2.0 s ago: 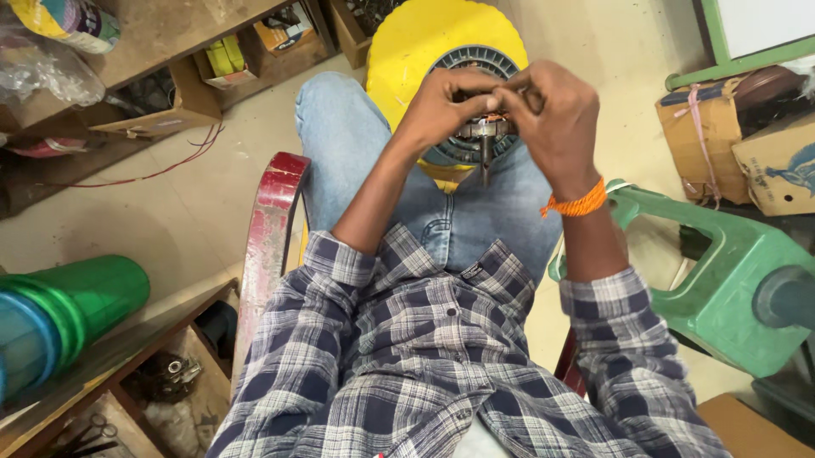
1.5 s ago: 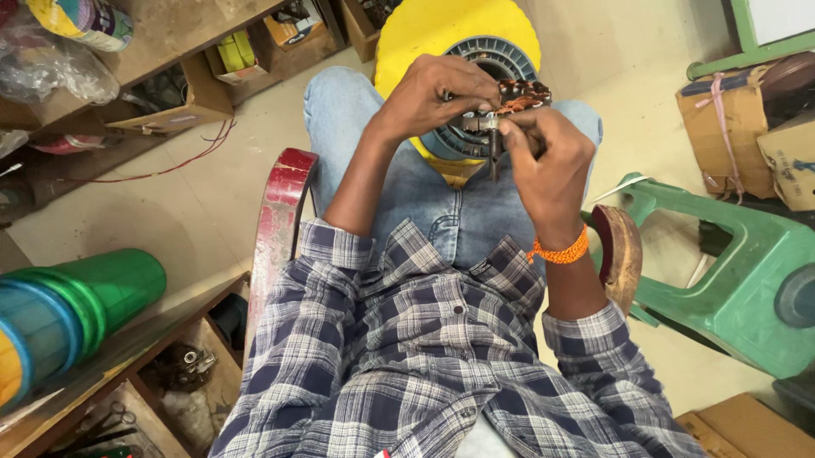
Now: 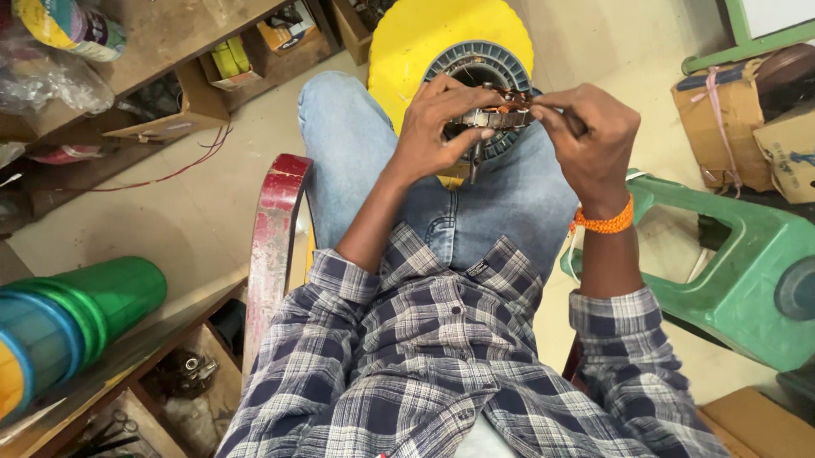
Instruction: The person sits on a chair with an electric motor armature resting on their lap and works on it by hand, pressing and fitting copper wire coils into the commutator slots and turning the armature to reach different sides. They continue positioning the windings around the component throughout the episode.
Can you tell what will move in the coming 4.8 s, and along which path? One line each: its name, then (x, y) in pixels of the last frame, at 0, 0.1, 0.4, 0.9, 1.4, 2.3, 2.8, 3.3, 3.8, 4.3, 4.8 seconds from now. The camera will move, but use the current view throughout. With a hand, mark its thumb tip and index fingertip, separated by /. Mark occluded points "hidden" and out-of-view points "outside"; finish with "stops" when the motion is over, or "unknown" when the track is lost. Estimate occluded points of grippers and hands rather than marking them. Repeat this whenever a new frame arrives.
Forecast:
thin dark wire-guide tool: (565, 116) (556, 107) (531, 83) (555, 98) (578, 113) (506, 159) (550, 151) (546, 120) (531, 140) (516, 158) (560, 172)
left hand: (486, 137)/(495, 96) (488, 137)/(496, 96) (488, 132)/(492, 92) (482, 105)/(492, 95) (492, 101)/(502, 89) (483, 106)/(494, 94) (488, 131)/(488, 96) (504, 138)/(499, 103) (520, 96)/(527, 81) (491, 113)/(500, 101) (509, 147)/(516, 107)
right hand: (536, 103)/(544, 98) (527, 95)/(535, 91) (503, 81)/(515, 75) (513, 111)/(516, 110) (553, 116)/(558, 111) (483, 149)/(487, 152) (527, 145)/(532, 140) (520, 117)/(533, 111) (516, 81)/(539, 79) (495, 146)/(500, 146) (537, 163)/(537, 159)

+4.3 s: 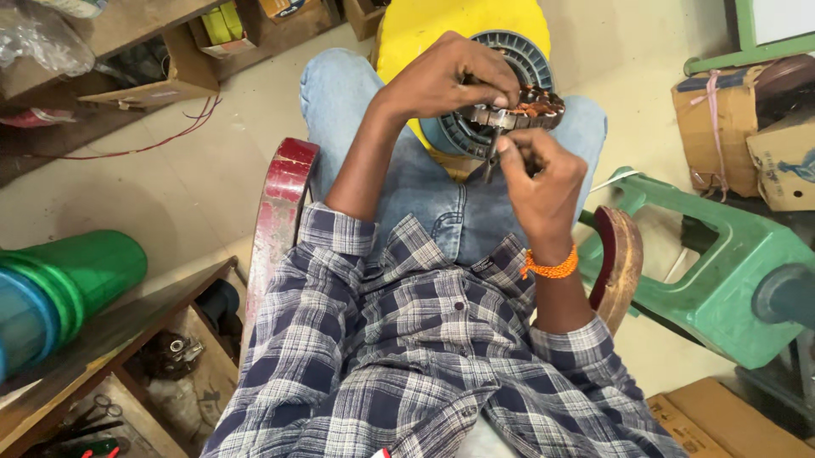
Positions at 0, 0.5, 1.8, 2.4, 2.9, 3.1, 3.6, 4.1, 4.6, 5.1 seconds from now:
motor armature with copper coils: (509, 112) (513, 115) (505, 111) (510, 112) (502, 109) (499, 107) (497, 110) (496, 104) (491, 104) (487, 106)
thin dark wire-guide tool: (525, 155) (565, 171) (506, 158) (589, 150) hidden hidden hidden (503, 143) (497, 144) (517, 151)
left hand: (503, 107)/(513, 94) (519, 143)/(531, 103) (493, 102)/(506, 91) (510, 138)/(517, 99) (525, 98)/(520, 76) (500, 80)/(509, 75) (522, 93)/(532, 78) (481, 100)/(487, 91) (476, 95)/(479, 87) (474, 124)/(490, 90)
right hand: (504, 141)/(509, 142) (543, 160)/(543, 157) (489, 147)/(492, 149) (563, 141)/(571, 138) (534, 66)/(550, 65) (526, 79)/(542, 83) (531, 65)/(544, 67) (482, 134)/(488, 130) (478, 131)/(481, 131) (498, 141)/(502, 140)

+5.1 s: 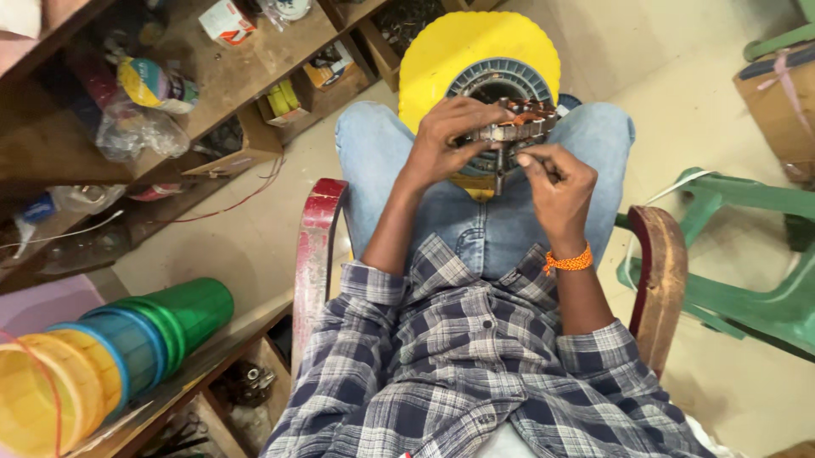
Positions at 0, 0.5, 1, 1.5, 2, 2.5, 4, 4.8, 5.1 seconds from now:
motor armature with copper coils: (506, 126) (504, 116) (512, 119) (510, 120) (514, 117) (505, 112) (519, 114) stops
thin dark wire-guide tool: (545, 164) (571, 164) (597, 157) (565, 98) (567, 73) (536, 130) (591, 95) (575, 93) (559, 82)
left hand: (496, 145)/(506, 111) (495, 140)/(508, 98) (521, 139)/(515, 103) (523, 135)/(515, 99) (529, 113)/(515, 77) (495, 104)/(504, 94) (526, 133)/(516, 97) stops
right hand: (524, 158)/(528, 156) (549, 157)/(551, 155) (572, 151)/(576, 147) (541, 95)/(544, 90) (549, 70)/(549, 65) (514, 123)/(519, 118) (560, 88)/(570, 88) (547, 93)/(562, 90) (527, 83)/(539, 77)

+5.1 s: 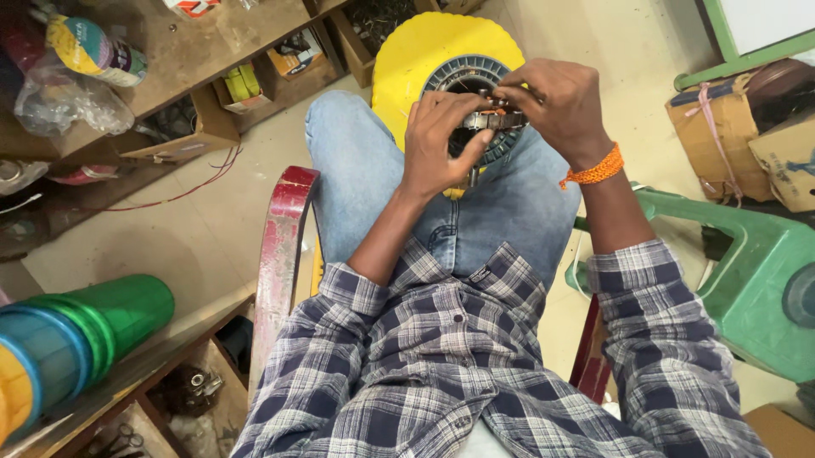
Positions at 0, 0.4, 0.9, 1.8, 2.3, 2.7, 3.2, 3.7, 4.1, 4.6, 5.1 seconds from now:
thin dark wire-guide tool: (528, 90) (556, 121) (548, 112) (535, 96) (521, 122) (510, 142) (551, 179) (551, 94) (548, 107) (523, 126) (501, 142)
left hand: (490, 134)/(483, 101) (486, 139)/(482, 105) (487, 141)/(482, 104) (490, 138)/(485, 97) (505, 93)/(509, 83) (477, 108)/(485, 98) (498, 140)/(501, 108) (495, 132)/(496, 105) (496, 131)/(494, 106) (499, 100)/(480, 51) (474, 104)/(482, 98)
right hand: (498, 89)/(510, 84) (519, 123)/(541, 118) (513, 184)/(523, 180) (510, 94)/(518, 89) (508, 73)/(523, 67) (489, 141)/(496, 136) (527, 170)/(526, 167) (529, 89)/(534, 88) (524, 97)/(531, 101) (495, 74)/(508, 71) (482, 137)/(488, 135)

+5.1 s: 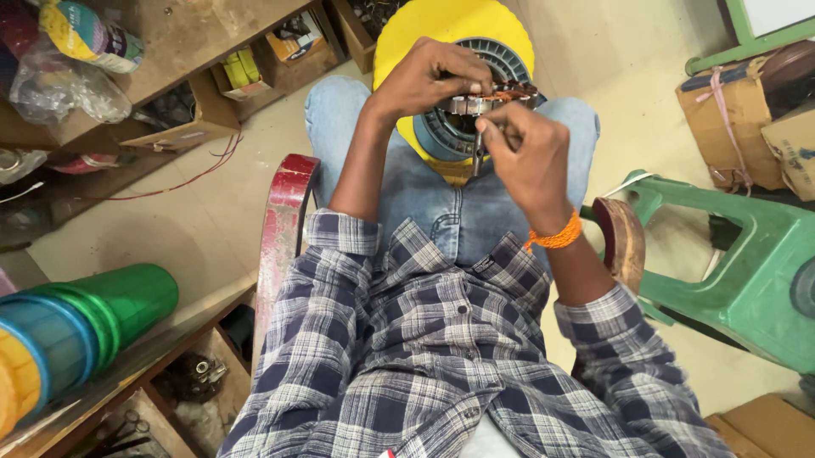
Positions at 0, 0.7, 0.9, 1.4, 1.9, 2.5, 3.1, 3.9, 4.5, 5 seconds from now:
thin dark wire-guide tool: (506, 130) (567, 129) (547, 98) (545, 90) (531, 79) (505, 155) (550, 106) (522, 101) (540, 169) (549, 87)
left hand: (478, 91)/(486, 84) (496, 125)/(488, 90) (498, 121)/(489, 87) (499, 125)/(486, 89) (497, 87)/(500, 84) (474, 104)/(479, 88) (498, 126)/(493, 95) (479, 96)/(486, 88) (490, 137)/(493, 100) (495, 125)/(488, 96)
right hand: (486, 125)/(492, 122) (539, 122)/(544, 119) (520, 92)/(527, 89) (520, 81)/(527, 83) (507, 75)/(521, 73) (485, 148)/(488, 148) (524, 96)/(530, 94) (498, 92)/(509, 91) (517, 160)/(516, 161) (526, 79)/(529, 82)

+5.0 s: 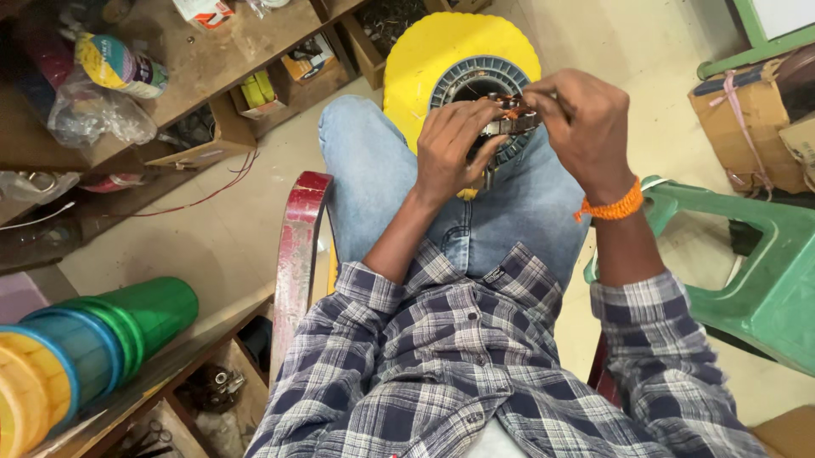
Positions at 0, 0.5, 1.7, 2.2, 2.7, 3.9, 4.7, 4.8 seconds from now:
thin dark wire-guide tool: (555, 98) hidden (566, 101) (530, 138) (500, 169) hidden (513, 185) (527, 190)
left hand: (503, 136)/(496, 108) (508, 92)/(514, 75) (504, 133)/(497, 104) (513, 91)/(516, 72) (480, 114)/(488, 102) (510, 91)/(515, 76) (486, 112)/(496, 99) (492, 132)/(498, 100)
right hand: (532, 91)/(535, 94) (506, 75)/(524, 72) (544, 90)/(544, 89) (510, 68)/(524, 63) (480, 161)/(490, 164) (504, 74)/(523, 69) (494, 177)/(496, 182) (507, 180)/(504, 180)

